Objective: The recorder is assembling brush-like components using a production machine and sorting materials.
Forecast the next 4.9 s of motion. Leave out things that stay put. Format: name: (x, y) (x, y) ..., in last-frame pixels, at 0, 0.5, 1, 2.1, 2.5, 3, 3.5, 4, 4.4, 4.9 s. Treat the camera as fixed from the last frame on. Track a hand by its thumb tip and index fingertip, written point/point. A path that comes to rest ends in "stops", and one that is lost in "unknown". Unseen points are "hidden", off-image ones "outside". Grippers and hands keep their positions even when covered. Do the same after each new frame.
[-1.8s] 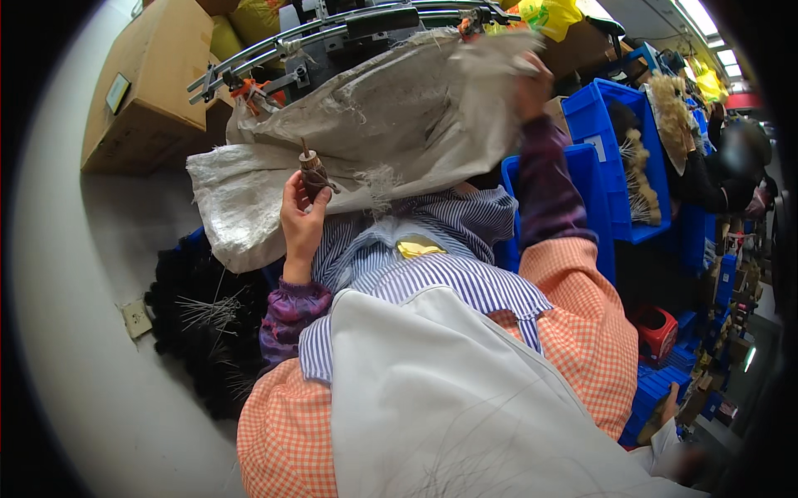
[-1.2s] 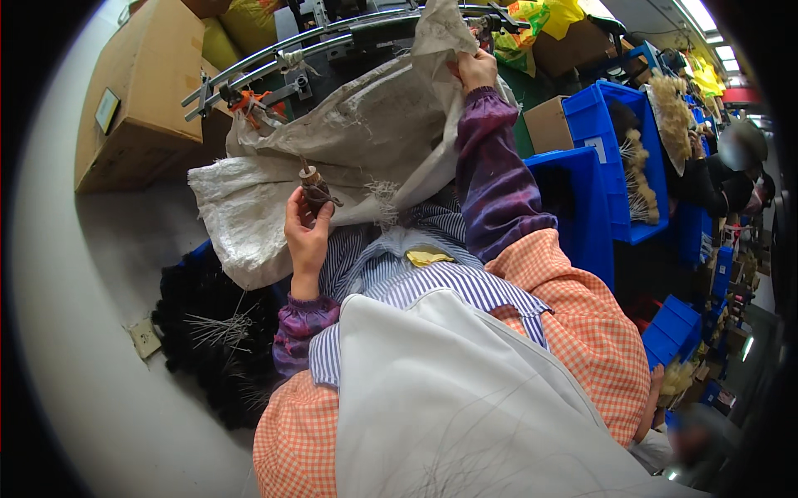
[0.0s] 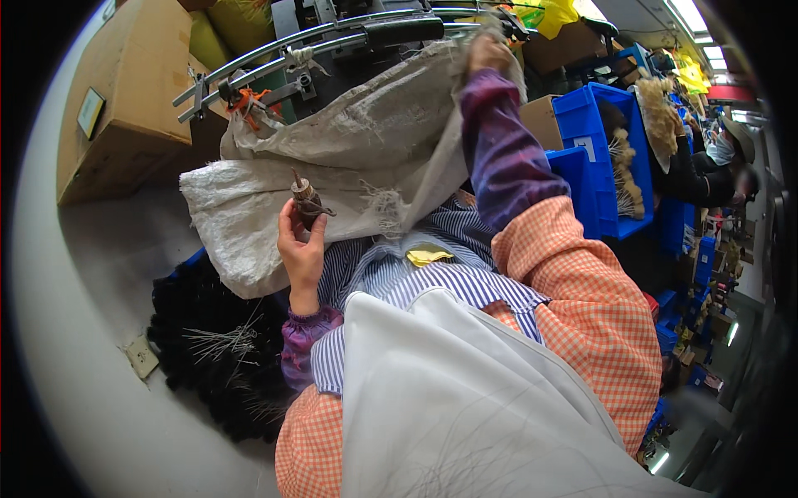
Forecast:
white woven sack: (362, 162) (361, 161) (359, 165) (369, 163) (357, 158) (364, 159) (366, 157) (347, 158) (350, 163) (337, 165)
black sliding machine carriage: (401, 31) (403, 31) (361, 40) (358, 42) (358, 42) (358, 42) (358, 42) (372, 40) (444, 27) (445, 27)
left hand: (318, 221)/(295, 205) (330, 210)/(308, 190) (331, 208)/(310, 190) (325, 207)/(306, 190) (331, 210)/(312, 193) (333, 209)/(315, 191) (329, 208)/(312, 191) stops
right hand: (471, 36)/(476, 49) (472, 27)/(471, 33) (414, 40)/(413, 27) (538, 81)/(531, 78) (411, 49)/(419, 38) (425, 42)/(428, 41) (446, 80)/(443, 82) (380, 29)/(364, 32) (456, 29)/(441, 29) (330, 35)/(332, 28)

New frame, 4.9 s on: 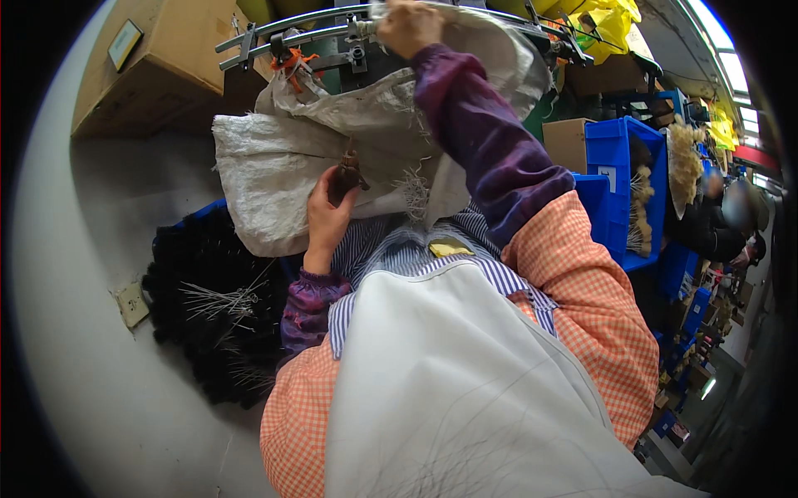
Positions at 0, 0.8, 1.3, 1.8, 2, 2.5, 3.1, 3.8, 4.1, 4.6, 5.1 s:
small brown oil bottle with nozzle: (344, 177) (345, 178) (343, 176) (345, 174) (342, 174) (340, 174) (421, 53) (445, 38) (446, 30) (441, 26) (367, 34)
white woven sack: (377, 143) (388, 141) (387, 143) (382, 145) (388, 146) (396, 140) (433, 135) stops
black sliding machine carriage: (508, 33) (516, 36) (516, 36) (516, 36) (516, 36) (516, 36) (516, 36) (504, 34) (507, 35) (506, 34) (421, 27)
left hand: (355, 190)/(341, 169) (352, 192)/(338, 171) (353, 189)/(338, 169) (353, 187)/(338, 167) (350, 187)/(335, 167) (351, 184)/(337, 164) (412, 72)/(406, 44) (431, 39)/(425, 22) (428, 24)/(429, 14) (423, 31)/(422, 15) (374, 55)/(354, 32)
right hand: (394, 14)/(398, 7) (434, 38)/(435, 30) (422, 67)/(412, 47) (392, 37)/(385, 15) (394, 66)/(379, 47) (448, 79)/(440, 60) (582, 90)/(573, 79) (498, 21)/(491, 30) (507, 23)/(495, 28) (505, 19)/(491, 23) (421, 12)/(413, 21)

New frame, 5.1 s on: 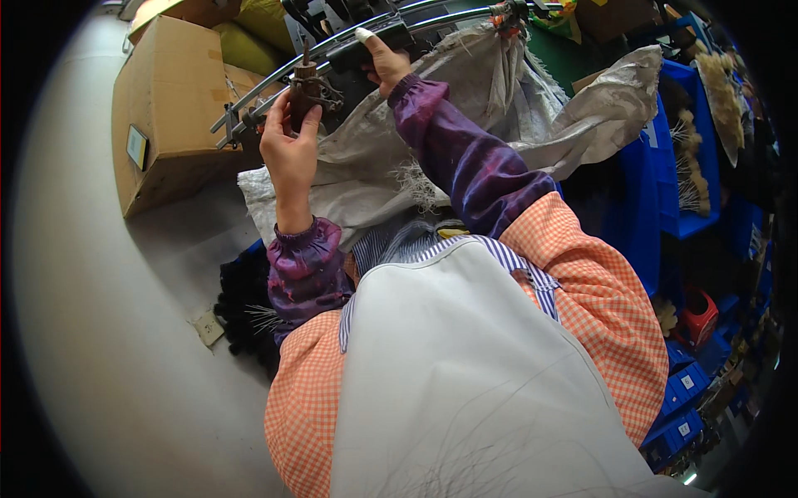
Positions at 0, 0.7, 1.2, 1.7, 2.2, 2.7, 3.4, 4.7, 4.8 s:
small brown oil bottle with nozzle: (304, 91) (333, 98) (481, 50) (460, 18) (427, 21) (439, 19) (560, 33) outside outside
black sliding machine carriage: (368, 47) (380, 44) (380, 43) (379, 43) (353, 55) (352, 53) (451, 18) stops
left hand: (316, 107)/(295, 92) (346, 115)/(325, 95) (427, 68)/(413, 62) (370, 35)/(387, 45) (347, 46)/(366, 56) (343, 46)/(361, 58) (450, 8)/(453, 22) (456, 13)/(453, 24) (455, 13)/(451, 24)
right hand: (363, 31)/(368, 38) (374, 32)/(376, 44) (467, 60)/(471, 40) (471, 12)/(468, 8) (440, 12)/(433, 9) (451, 13)/(446, 11) (555, 41)/(568, 22) outside outside

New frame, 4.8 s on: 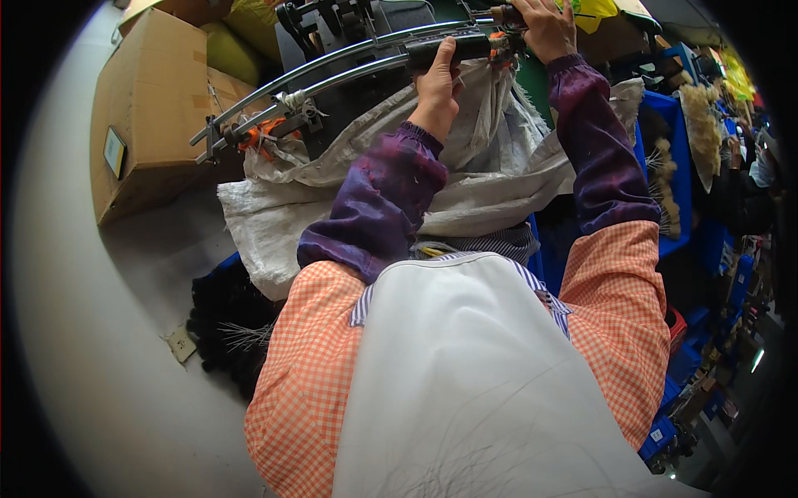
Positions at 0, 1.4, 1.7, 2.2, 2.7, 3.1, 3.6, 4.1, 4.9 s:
small brown oil bottle with nozzle: (510, 15) (498, 17) (477, 16) (428, 20) (417, 23) (444, 21) (403, 20) (421, 17) (394, 29)
black sliding machine carriage: (448, 51) (437, 51) (414, 57) (361, 72) (351, 75) (378, 68) (440, 52) (449, 48) (420, 53)
left hand: (452, 42)/(446, 52) (440, 44)/(437, 55) (416, 49)/(415, 60) (362, 63)/(367, 73) (351, 69)/(357, 74) (382, 56)/(384, 68) (455, 43)/(456, 51) (471, 44)/(465, 45) (437, 45)/(435, 57)
right hand: (528, 21)/(516, 1) (514, 12)/(505, 8) (491, 10)/(483, 5) (438, 11)/(431, 10) (428, 14)/(424, 14) (460, 16)/(449, 7) (424, 17)/(408, 5) (445, 15)/(424, 2) (414, 21)/(398, 15)

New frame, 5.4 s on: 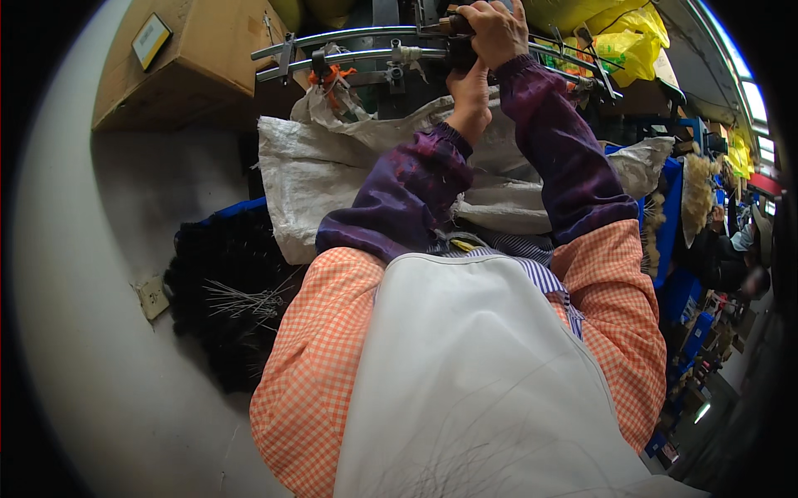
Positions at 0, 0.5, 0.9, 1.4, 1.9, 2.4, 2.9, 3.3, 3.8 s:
small brown oil bottle with nozzle: (458, 24) (436, 23) (463, 19) (433, 16) (425, 15) (571, 49) (590, 83) (600, 99) (603, 118)
black sliding machine carriage: (471, 52) (451, 53) (456, 55) (453, 54) (443, 52) (514, 64) (499, 64) (537, 70) (467, 57)
left hand: (486, 54)/(481, 55) (468, 51)/(462, 52) (473, 49)/(466, 60) (474, 52)/(469, 58) (461, 50)/(457, 61) (518, 57)/(508, 63) (491, 51)/(480, 59) (533, 61)/(521, 68) (451, 47)/(441, 56)
right hand: (478, 20)/(467, 14) (457, 19)/(447, 17) (482, 24)/(467, 5) (452, 13)/(440, 7) (447, 14)/(431, 2) (570, 60)/(577, 34) (583, 88)/(594, 72) (590, 99)/(601, 86) (594, 122)/(608, 107)

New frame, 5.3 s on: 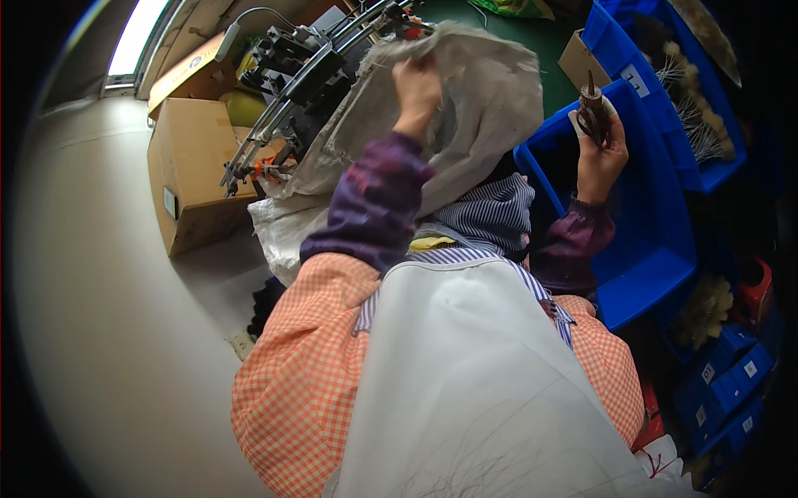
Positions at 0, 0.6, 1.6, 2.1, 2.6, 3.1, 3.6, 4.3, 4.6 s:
small brown oil bottle with nozzle: (594, 115) (571, 114) (579, 125) (581, 129) (577, 131) (570, 135) (565, 136) (567, 136) (562, 126)
white woven sack: (443, 137) (423, 113) (430, 112) (434, 128) (440, 119) (431, 119) (443, 118) (423, 118) (399, 146)
left hand: (433, 53)/(434, 58) (340, 36)/(349, 41) (353, 31)/(363, 30) (382, 64)/(382, 55) (401, 26)/(396, 22) (365, 30)/(357, 30) (397, 48)/(395, 43) (363, 42)/(363, 40) (397, 79)/(396, 76)
right hand: (577, 117)/(596, 99) (558, 120)/(571, 99) (563, 128)/(576, 108) (568, 134)/(581, 114) (563, 137)/(576, 115) (559, 141)/(570, 121) (553, 143)/(565, 121) (553, 145)/(565, 122) (545, 131)/(556, 107)

